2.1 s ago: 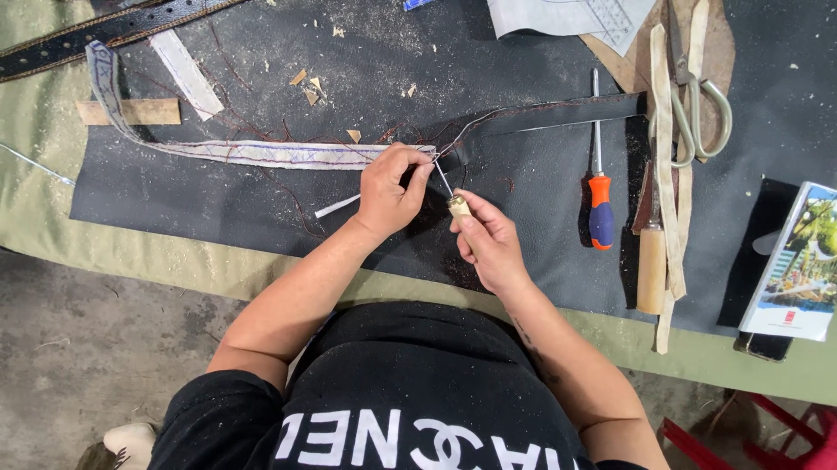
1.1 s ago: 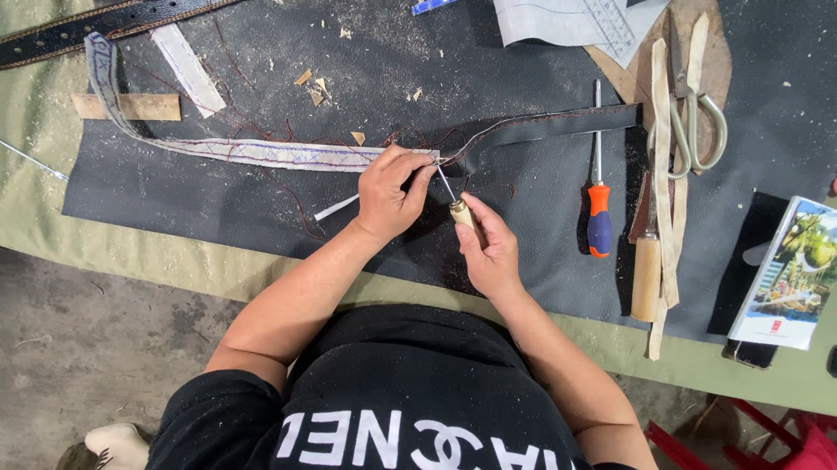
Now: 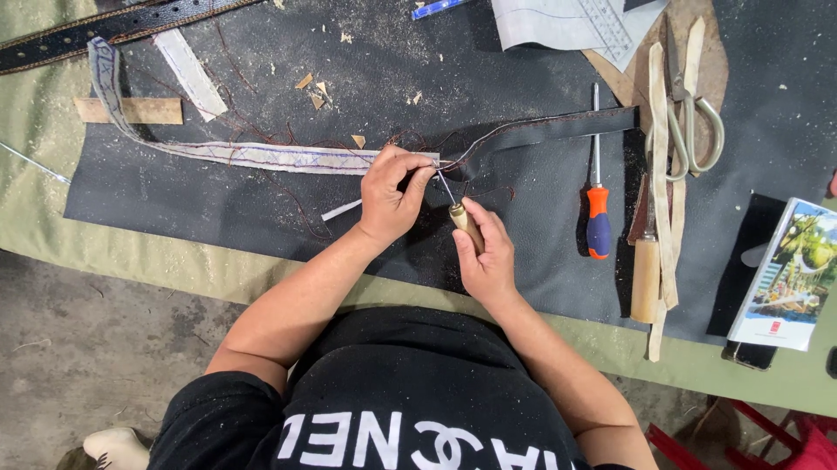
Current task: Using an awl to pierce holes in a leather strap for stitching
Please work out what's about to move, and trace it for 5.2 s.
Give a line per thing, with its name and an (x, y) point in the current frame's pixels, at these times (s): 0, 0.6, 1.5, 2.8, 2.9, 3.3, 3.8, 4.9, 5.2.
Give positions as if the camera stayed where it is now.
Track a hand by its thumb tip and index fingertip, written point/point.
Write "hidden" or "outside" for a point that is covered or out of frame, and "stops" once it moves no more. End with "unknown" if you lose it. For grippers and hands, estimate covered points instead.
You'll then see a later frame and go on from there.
wooden-handled awl: (459, 214) (460, 216) (467, 223) (470, 229) (471, 229) (471, 227) (470, 225) (466, 223) (466, 230)
reddish-brown stitching thread: (447, 144) (447, 144) hidden hidden hidden hidden hidden (445, 174) (446, 171)
left hand: (430, 166)/(432, 163) (426, 165)/(431, 165) (435, 168)/(435, 165) (438, 175)/(435, 171) (437, 174)/(433, 171) (442, 179)/(436, 174) (442, 176)/(439, 172) (428, 168)/(432, 174) (430, 170)/(434, 176)
right hand: (458, 230)/(465, 200) (460, 230)/(465, 200) (467, 238)/(470, 208) stops

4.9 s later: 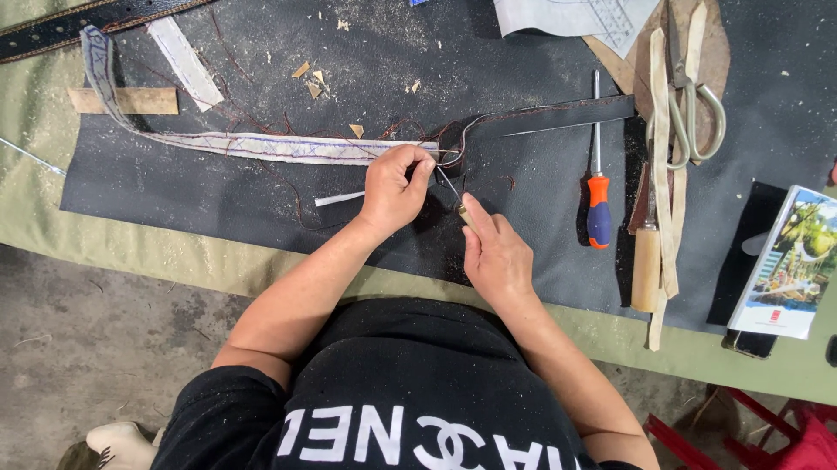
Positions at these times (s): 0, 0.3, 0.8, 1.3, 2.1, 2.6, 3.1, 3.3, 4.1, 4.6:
wooden-handled awl: (466, 213) (466, 220) (468, 226) (469, 218) (504, 210) (499, 213) (492, 219) stops
left hand: (427, 158)/(431, 164) (430, 159)/(433, 166) (423, 154)/(429, 159) (431, 161)/(434, 160) (432, 156)/(434, 144) (432, 158)/(435, 155) (424, 159)/(431, 137) (424, 157)/(427, 137) (423, 157)/(425, 157) (427, 159)/(430, 157)
right hand: (468, 228)/(465, 195) (471, 234)/(464, 203) (471, 240)/(471, 206) (480, 236)/(479, 202) (508, 230)/(515, 204) (449, 169)/(460, 139) (447, 167)/(461, 148) (439, 168)/(443, 164) (446, 164)/(447, 167) (456, 177)/(457, 175)

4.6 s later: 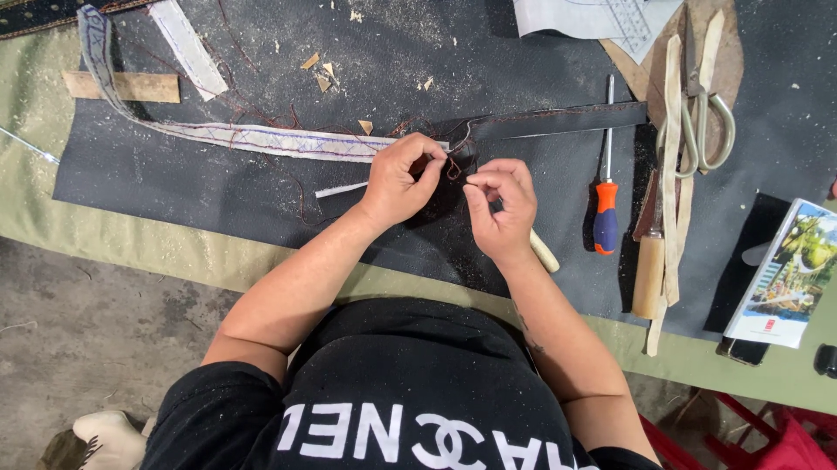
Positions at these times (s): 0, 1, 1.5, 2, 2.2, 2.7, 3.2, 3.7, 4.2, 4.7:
black leather strap with stitched edge: (469, 134) (472, 140) (474, 142) (470, 140) (469, 137) (469, 139) (475, 135) (492, 135) (477, 140) (488, 165)
reddish-brown stitching thread: (454, 171) (460, 171) (458, 172) (456, 172) (458, 170) (456, 167) (458, 166) (468, 174) (494, 202) (464, 218)
left hand: (440, 159)/(444, 158) (454, 168)/(452, 170) (451, 167)/(450, 169) (449, 169)/(453, 171) (452, 171)/(454, 168) (450, 167)/(454, 167) (453, 165)/(457, 167) (459, 172)/(467, 173) (451, 158)/(456, 161) (453, 210)/(461, 204)
right hand: (471, 181)/(471, 179) (469, 176)/(467, 171) (466, 176)/(461, 176) (466, 172)/(460, 173) (467, 168)/(461, 168) (466, 171)/(460, 167) (461, 175)/(466, 163) (471, 183)/(473, 181) (542, 266)/(539, 273) (471, 224)/(484, 184)

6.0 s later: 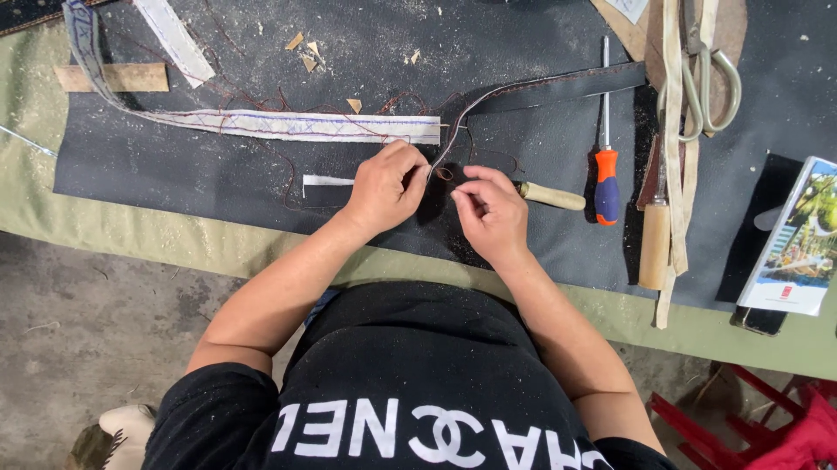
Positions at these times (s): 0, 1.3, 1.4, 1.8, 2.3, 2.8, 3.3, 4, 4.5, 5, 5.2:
black leather strap with stitched edge: (458, 131) (453, 142) (453, 144) (460, 141) (471, 133) (466, 136) (476, 143) (463, 137) (458, 121) (464, 131) (462, 131)
reddish-brown stitching thread: (445, 175) (385, 181) (380, 188) (355, 176) (376, 171) (382, 156) (426, 176) (444, 179) (476, 206) (481, 201) (479, 200)
left hand: (424, 166)/(424, 172) (413, 163)/(409, 174) (407, 162)/(403, 174) (346, 142)/(346, 152) (350, 133)/(349, 132) (348, 127)/(349, 129) (408, 164)/(406, 155) (433, 170)/(438, 164) (432, 153)/(441, 146) (417, 175)/(420, 164) (423, 187)/(423, 170)
right hand: (459, 190)/(459, 189) (442, 164)/(428, 157) (440, 163)/(429, 157) (439, 161)/(434, 155) (450, 163)/(440, 158) (452, 168)/(434, 165) (462, 172)/(443, 161) (463, 175)/(446, 168) (496, 203)/(485, 187) (517, 212)/(515, 211) (515, 218)/(512, 217)

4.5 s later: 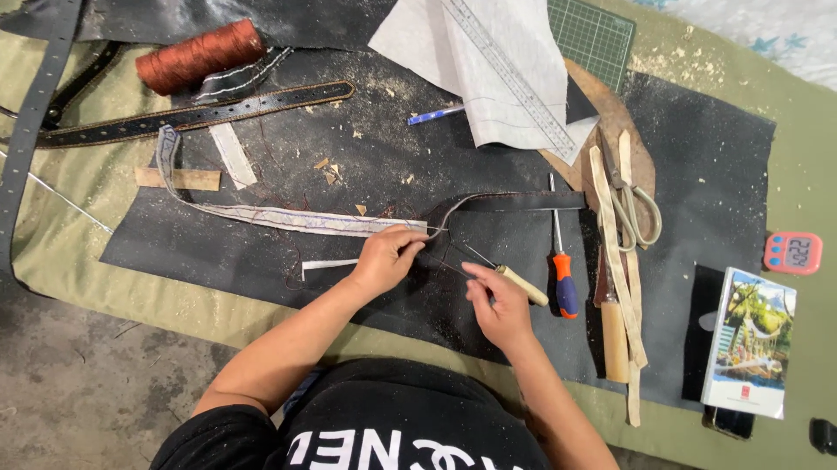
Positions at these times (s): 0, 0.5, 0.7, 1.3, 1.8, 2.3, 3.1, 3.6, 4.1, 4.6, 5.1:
wooden-handled awl: (506, 273) (506, 273) (506, 273) (507, 271) (437, 288) (430, 282) (427, 280) (432, 274) (440, 257) (438, 257) (435, 252)
reddish-brown stitching thread: (450, 266) (455, 265) (453, 262) (450, 227) stops
left hand: (422, 242)/(429, 237) (409, 258)/(412, 250) (414, 269)/(414, 255) (400, 253)/(402, 241) (391, 246)/(394, 236) (392, 242)/(393, 241) (392, 240)/(395, 239) (400, 231)/(403, 230) (411, 215)/(415, 213) (410, 214)/(412, 215) (407, 215)/(408, 216)
right hand: (472, 283)/(463, 269) (491, 293)/(490, 293) (490, 298)/(487, 297) (510, 286)/(522, 268) (446, 300)/(440, 275) (434, 296)/(432, 272) (432, 294)/(430, 269) (436, 286)/(436, 259) (442, 271)/(441, 238) (439, 272)/(438, 239) (438, 271)/(433, 244)

